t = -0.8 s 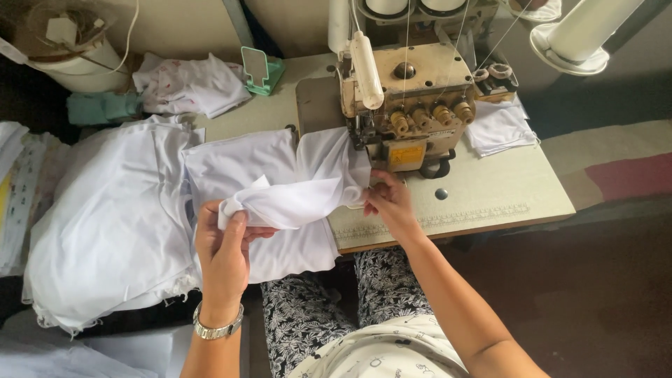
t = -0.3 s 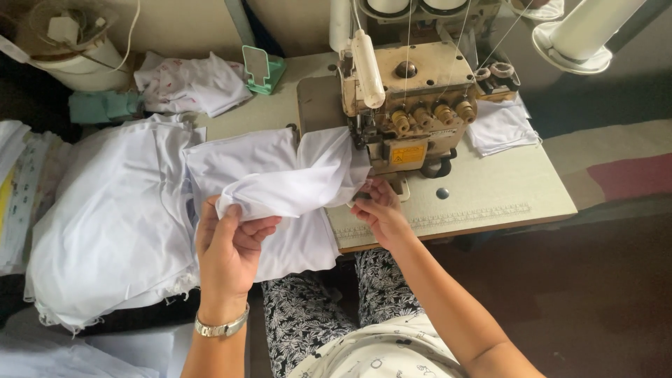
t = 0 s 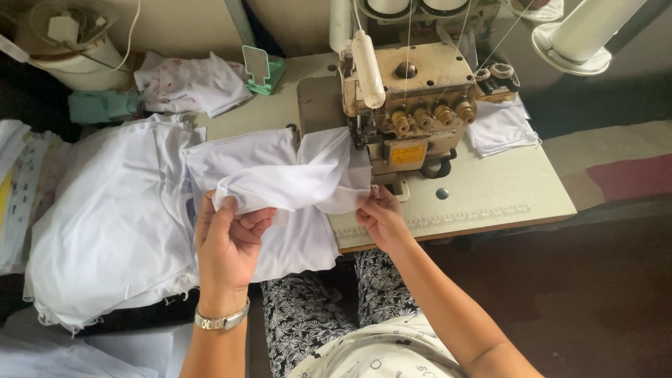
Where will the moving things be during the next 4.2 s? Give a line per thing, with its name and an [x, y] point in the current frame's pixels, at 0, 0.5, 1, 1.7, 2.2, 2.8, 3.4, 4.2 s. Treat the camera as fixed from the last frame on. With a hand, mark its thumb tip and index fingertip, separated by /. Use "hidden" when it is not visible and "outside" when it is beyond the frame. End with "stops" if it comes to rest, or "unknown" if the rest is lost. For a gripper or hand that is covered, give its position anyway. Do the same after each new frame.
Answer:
white fabric piece: [299, 181] [295, 179] [295, 179] [294, 176] [294, 175] [293, 175] [287, 171] [276, 169]
left hand: [229, 201]/[226, 199] [215, 195]/[211, 194] [215, 195]/[214, 195] [221, 193]/[220, 196] [222, 195]/[221, 197] [226, 197]/[224, 201] [220, 198]/[218, 207] [219, 210]/[212, 213]
right hand: [358, 198]/[369, 200] [364, 212]/[367, 212] [362, 212]/[363, 210] [364, 200]/[366, 201] [365, 188]/[369, 189] [354, 189]/[356, 182] [335, 196]/[335, 165] [333, 172]/[327, 148]

